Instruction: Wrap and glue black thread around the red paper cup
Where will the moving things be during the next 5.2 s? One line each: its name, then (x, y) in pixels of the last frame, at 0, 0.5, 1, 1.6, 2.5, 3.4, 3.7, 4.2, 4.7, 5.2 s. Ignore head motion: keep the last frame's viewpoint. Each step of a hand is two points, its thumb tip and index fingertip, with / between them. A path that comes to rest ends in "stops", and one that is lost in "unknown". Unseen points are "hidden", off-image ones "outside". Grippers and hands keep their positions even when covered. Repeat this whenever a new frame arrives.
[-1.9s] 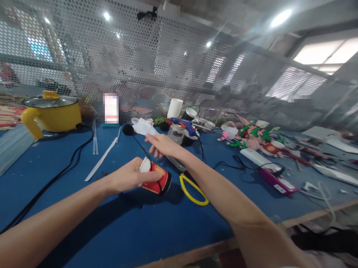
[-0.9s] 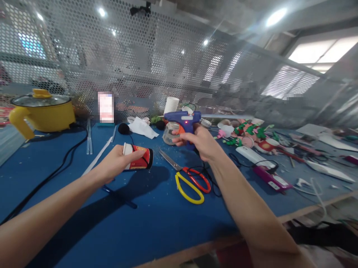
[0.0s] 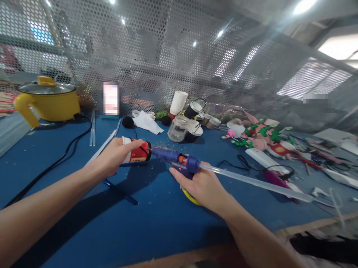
left hand: (143, 142)/(136, 154) (140, 140)/(136, 150) (140, 141)/(136, 150) (143, 141)/(140, 152) (145, 142)/(137, 155) (146, 143)/(140, 154) (148, 145)/(130, 156) stops

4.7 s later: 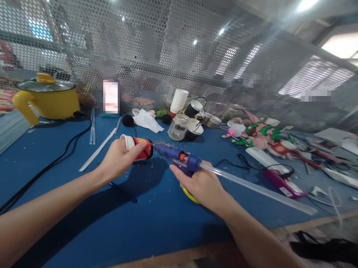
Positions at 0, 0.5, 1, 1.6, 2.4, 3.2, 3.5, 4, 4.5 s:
left hand: (147, 144)/(130, 155) (146, 143)/(129, 154) (146, 143)/(129, 154) (145, 142)/(130, 153) (144, 141)/(133, 154) (142, 139)/(136, 152) (144, 141)/(137, 154) (143, 138)/(141, 150) (146, 142)/(136, 156)
right hand: (175, 164)/(170, 162) (176, 165)/(168, 161) (175, 165)/(170, 168) (173, 166)/(171, 167) (171, 169)/(173, 172) (172, 170)/(172, 173) (174, 166)/(170, 167) (173, 168)/(170, 168) (174, 166)/(170, 162)

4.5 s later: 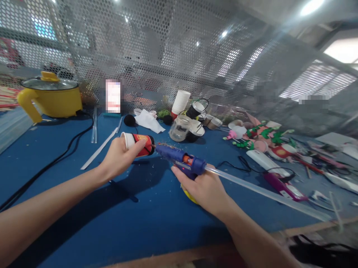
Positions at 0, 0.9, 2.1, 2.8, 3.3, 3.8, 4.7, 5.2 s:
red paper cup: (140, 145) (142, 146) (139, 143) (139, 142) (140, 143) (142, 146) (145, 152) (145, 157)
blue hot glue gun: (184, 159) (186, 157) (181, 161) (207, 124) (189, 120) (194, 117) stops
black thread: (148, 149) (155, 148) (149, 145) (151, 144) (152, 144) (155, 149) (160, 144) (163, 145)
left hand: (149, 141)/(138, 155) (149, 151)/(139, 162) (146, 139)/(139, 153) (146, 142)/(135, 153) (146, 143)/(132, 154) (148, 148)/(133, 156) (154, 147)/(145, 158) (154, 148)/(154, 153)
right hand: (175, 166)/(172, 162) (179, 165)/(176, 165) (175, 168)/(170, 168) (194, 130)/(197, 135) (184, 113)/(184, 121) (173, 117)/(174, 122) (161, 136)/(158, 130) (162, 135)/(161, 131)

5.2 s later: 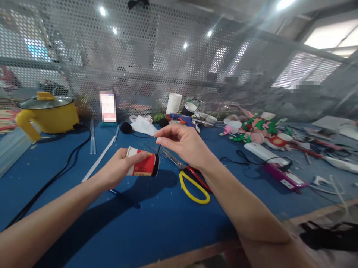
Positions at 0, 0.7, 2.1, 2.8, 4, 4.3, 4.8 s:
red paper cup: (143, 163) (145, 163) (144, 162) (138, 153) (145, 160) (142, 164) (143, 166)
black thread: (158, 150) (158, 151) (157, 153) (153, 151) (157, 153) (153, 160) (150, 165)
left hand: (151, 154)/(152, 159) (152, 158)/(145, 170) (149, 156)/(146, 164) (144, 144)/(144, 153) (151, 151)/(152, 157) (149, 155)/(146, 162) (151, 159)/(148, 166)
right hand: (157, 140)/(155, 137) (156, 144)/(152, 142) (154, 148)/(150, 147) (154, 151)/(156, 153) (166, 139)/(154, 144) (158, 149)/(143, 152) (167, 133)/(156, 139)

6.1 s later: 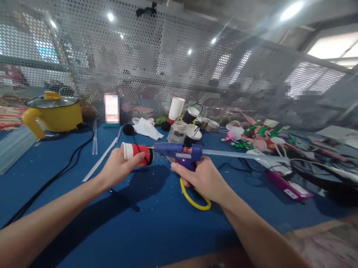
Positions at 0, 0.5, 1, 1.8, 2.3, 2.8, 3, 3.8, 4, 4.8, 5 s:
blue hot glue gun: (181, 154) (178, 155) (179, 158) (179, 161) (179, 161) (178, 162) (178, 162) (176, 165) (176, 165) (180, 161) (181, 160)
left hand: (148, 155)/(146, 159) (147, 156)/(142, 164) (146, 155)/(139, 164) (145, 152)/(142, 162) (144, 152)/(133, 164) (144, 152)/(133, 163) (144, 152)/(132, 163) (141, 149)/(138, 156) (141, 149)/(139, 154) (146, 154)/(139, 166) (147, 158)/(144, 165)
right hand: (173, 164)/(176, 170) (170, 165)/(175, 172) (171, 169)/(181, 181) (172, 171)/(170, 164) (172, 170)/(171, 172) (174, 173)/(171, 172) (173, 170)/(171, 171) (172, 173)/(170, 173) (173, 173)/(170, 173) (175, 172)/(171, 171) (177, 172)/(172, 170)

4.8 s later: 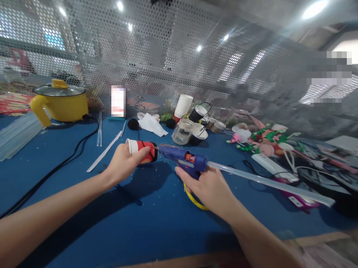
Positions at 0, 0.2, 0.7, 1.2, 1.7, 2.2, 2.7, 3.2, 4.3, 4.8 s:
red paper cup: (143, 151) (144, 153) (144, 152) (141, 150) (141, 150) (140, 149) (142, 151) (142, 150) (147, 155) (153, 165)
blue hot glue gun: (186, 159) (186, 157) (186, 157) (185, 161) (184, 160) (183, 162) (187, 156) (195, 121) (191, 120) (191, 120)
black thread: (153, 153) (155, 153) (155, 153) (151, 151) (151, 151) (150, 150) (155, 152) (153, 151) (157, 156) (162, 162)
left hand: (151, 149)/(143, 159) (152, 152)/(148, 159) (152, 153)/(147, 160) (150, 146)/(139, 157) (149, 146)/(140, 157) (148, 144)/(141, 156) (150, 152)/(147, 157) (149, 149)/(139, 159) (155, 157)/(150, 165) (158, 171)/(148, 180)
right hand: (180, 169)/(175, 168) (181, 169)/(176, 167) (179, 167)/(177, 166) (179, 168)/(177, 167) (177, 168)/(175, 169) (178, 169)/(176, 171) (177, 167)/(180, 173) (188, 126)/(188, 129) (151, 149)/(155, 149) (152, 148)/(155, 159)

